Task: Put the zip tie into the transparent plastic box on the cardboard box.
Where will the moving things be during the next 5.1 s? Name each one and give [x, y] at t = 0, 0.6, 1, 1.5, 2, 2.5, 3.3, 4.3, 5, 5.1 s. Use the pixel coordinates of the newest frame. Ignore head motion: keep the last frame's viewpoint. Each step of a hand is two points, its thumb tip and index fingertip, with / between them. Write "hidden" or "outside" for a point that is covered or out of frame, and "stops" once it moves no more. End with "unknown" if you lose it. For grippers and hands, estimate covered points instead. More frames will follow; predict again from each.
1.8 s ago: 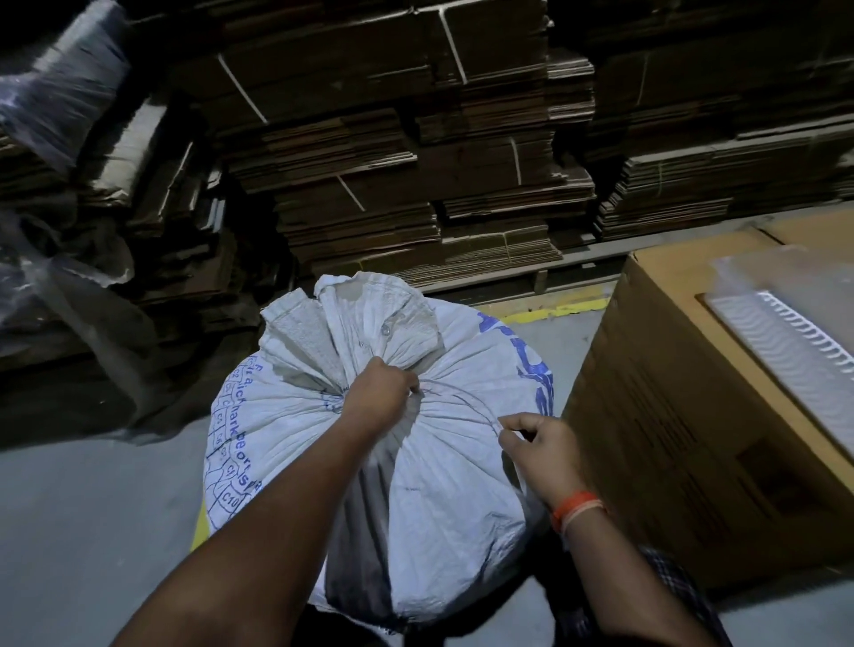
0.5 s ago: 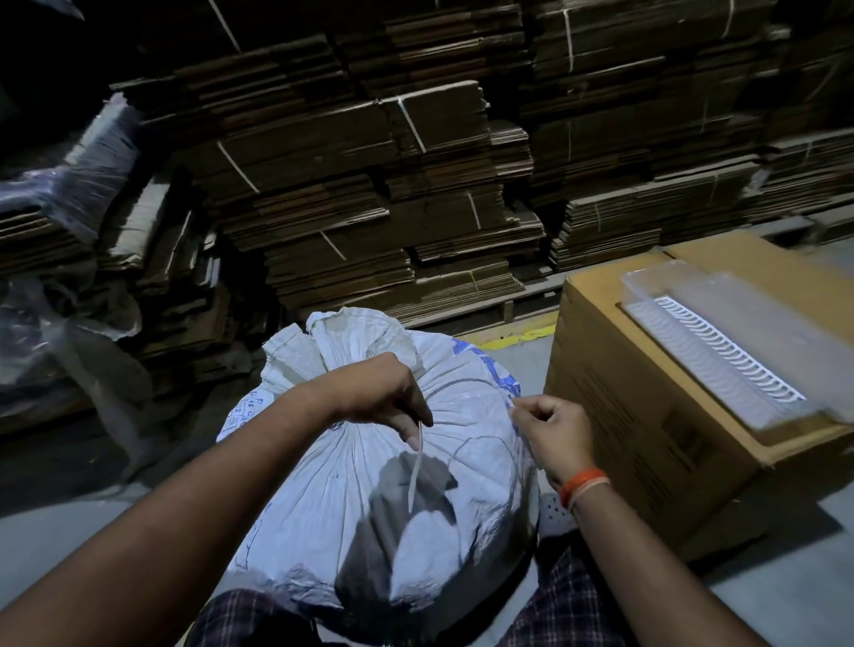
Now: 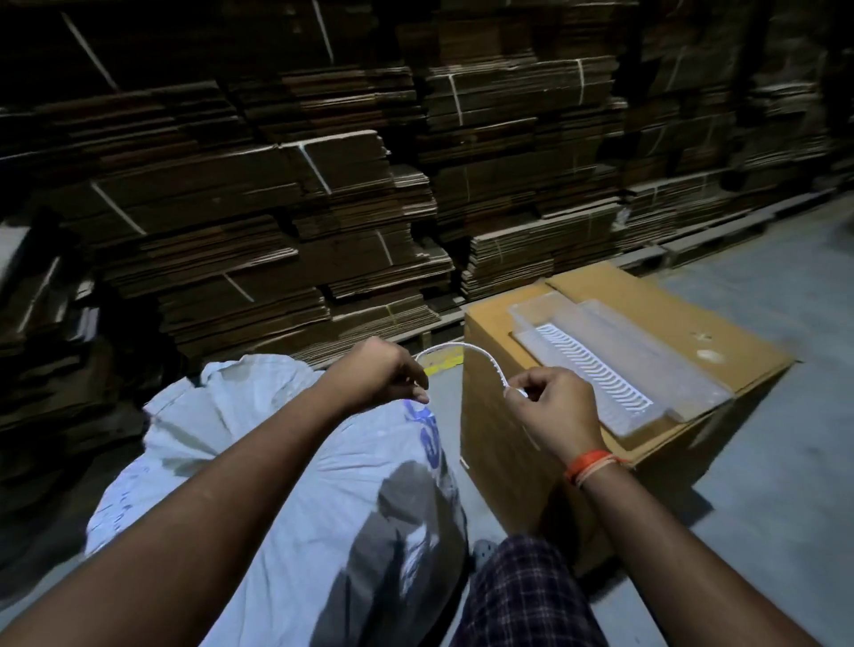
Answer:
white zip tie: [454, 343] [576, 299] [580, 326] [582, 341] [594, 351] stops
transparent plastic lid: [634, 350] [634, 350] [634, 350] [634, 350] [629, 350] [632, 364] [644, 326] [596, 352] stops
left hand: [428, 399]/[423, 387] [575, 333]/[558, 319] [565, 349]/[562, 344] [569, 346]/[569, 344] [591, 291]/[587, 289] [589, 321]/[587, 317] [585, 269]/[580, 269] [536, 292]/[547, 285] [533, 303]/[542, 292] [534, 303]/[542, 292]
right hand: [511, 392]/[510, 395] [612, 341]/[616, 346] [604, 355]/[611, 354] [597, 352]/[610, 352] [692, 361]/[691, 364] [697, 406]/[698, 396] [739, 354]/[736, 334] [661, 359]/[677, 359] [652, 388]/[670, 377] [650, 391]/[669, 379]

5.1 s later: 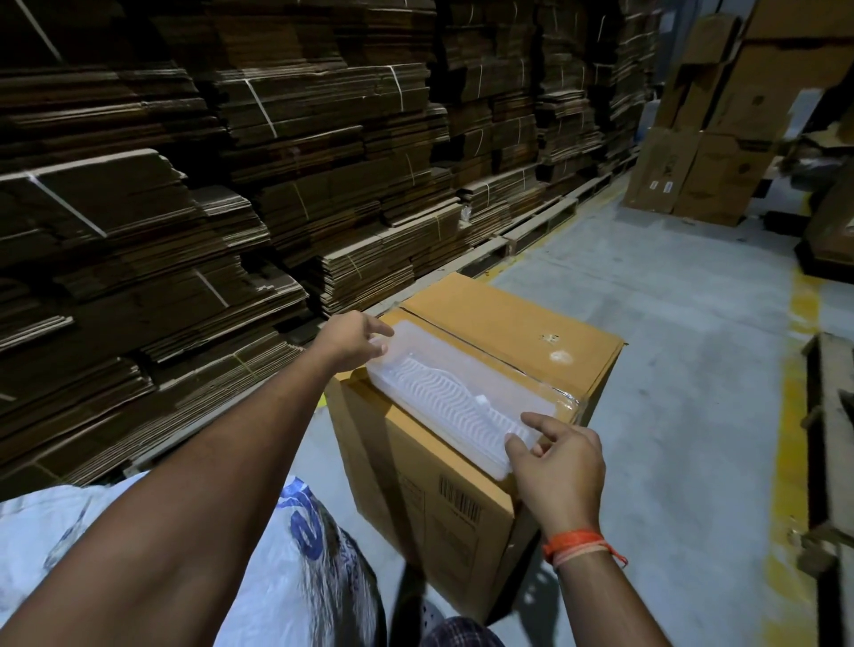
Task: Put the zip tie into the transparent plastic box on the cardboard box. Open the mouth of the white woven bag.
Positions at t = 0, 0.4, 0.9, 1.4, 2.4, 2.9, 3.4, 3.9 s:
transparent plastic lid: [459, 395] [459, 393] [461, 395] [455, 393] [440, 390] stops
white woven bag: [254, 574] [254, 574] [254, 574] [254, 574] [254, 574] [254, 574] [254, 574] outside
left hand: [386, 346]/[393, 329] [392, 344]/[395, 326] [403, 333]/[412, 322] [388, 335]/[396, 327] [316, 430]/[322, 414] outside outside outside
right hand: [517, 431]/[531, 410] [518, 425]/[526, 409] [544, 400]/[546, 389] [538, 401]/[547, 387] [496, 485]/[511, 457] outside outside outside

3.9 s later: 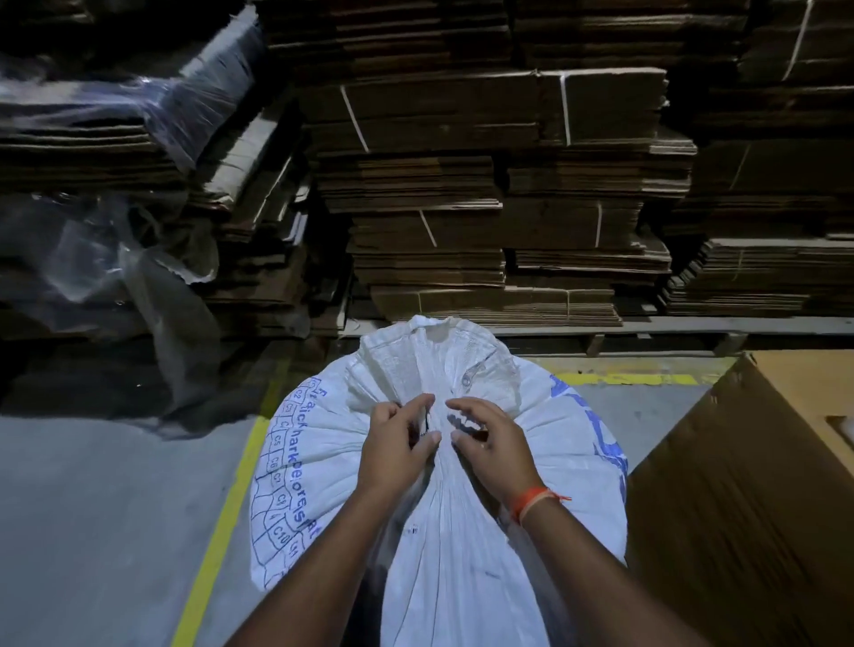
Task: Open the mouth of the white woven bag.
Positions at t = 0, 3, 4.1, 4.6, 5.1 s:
white woven bag: [438, 480] [448, 541] [440, 563] [439, 544] [451, 529]
left hand: [436, 434]/[431, 395] [408, 569]/[390, 537] [401, 556]/[393, 544] [387, 565]/[366, 522] [388, 608]/[364, 559]
right hand: [459, 436]/[448, 406] [584, 549]/[571, 556] [421, 467]/[383, 445] [457, 418]/[426, 396] [630, 509]/[628, 445]

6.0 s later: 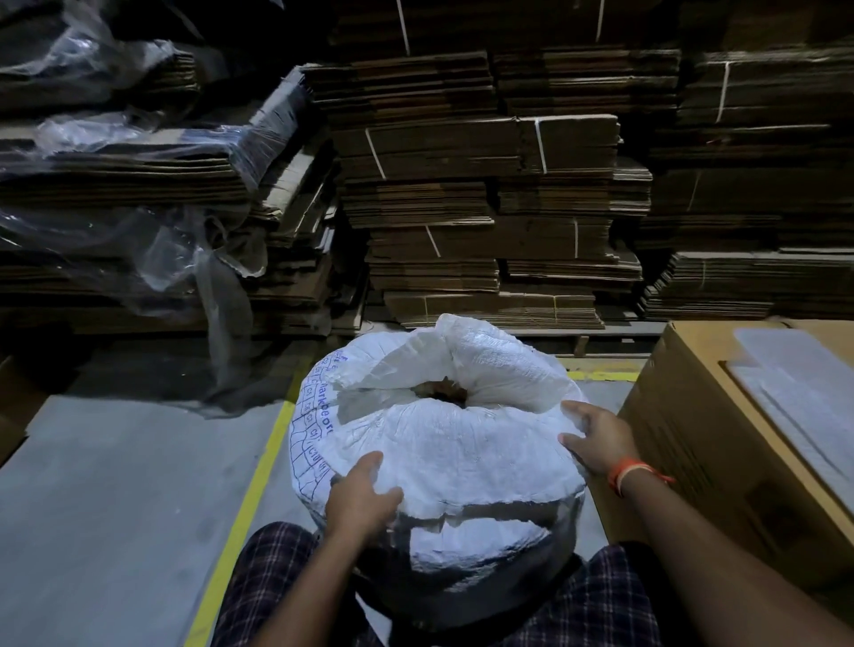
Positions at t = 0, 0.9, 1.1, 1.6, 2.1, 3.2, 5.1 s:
white woven bag: [443, 460] [437, 418] [435, 421] [435, 423] [433, 430] [443, 403] [453, 427]
left hand: [397, 492]/[379, 460] [410, 354]/[412, 340] [390, 382]/[385, 384] [391, 398]/[391, 386] [326, 409]/[331, 401] [427, 365]/[445, 347] [410, 327]/[417, 319]
right hand: [560, 444]/[567, 411] [494, 365]/[481, 331] [504, 393]/[482, 363] [499, 380]/[490, 380] [565, 384]/[563, 383] [449, 386]/[468, 378] [493, 508]/[500, 522]

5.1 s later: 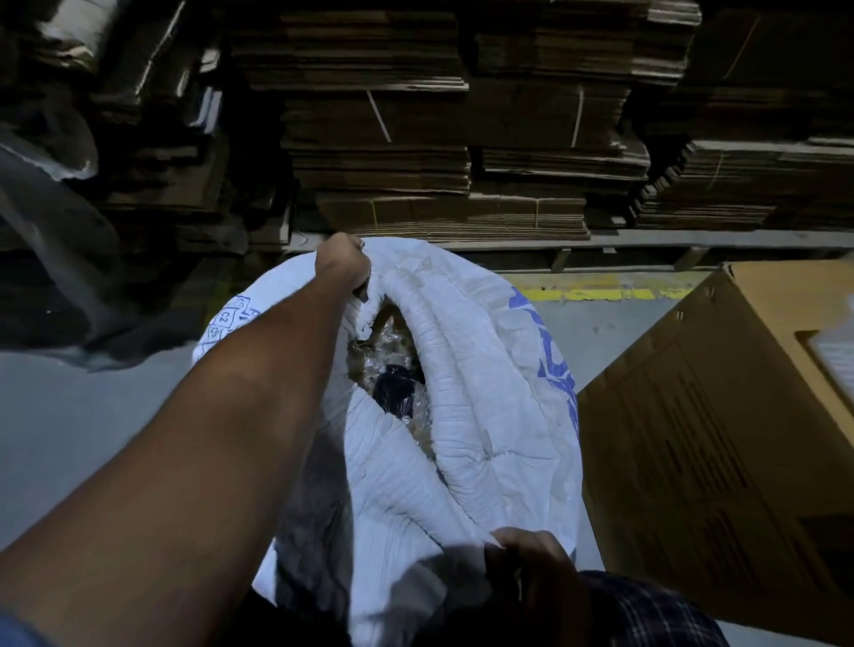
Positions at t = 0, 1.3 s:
right hand: [471, 546]/[482, 570] [488, 528]/[485, 527]

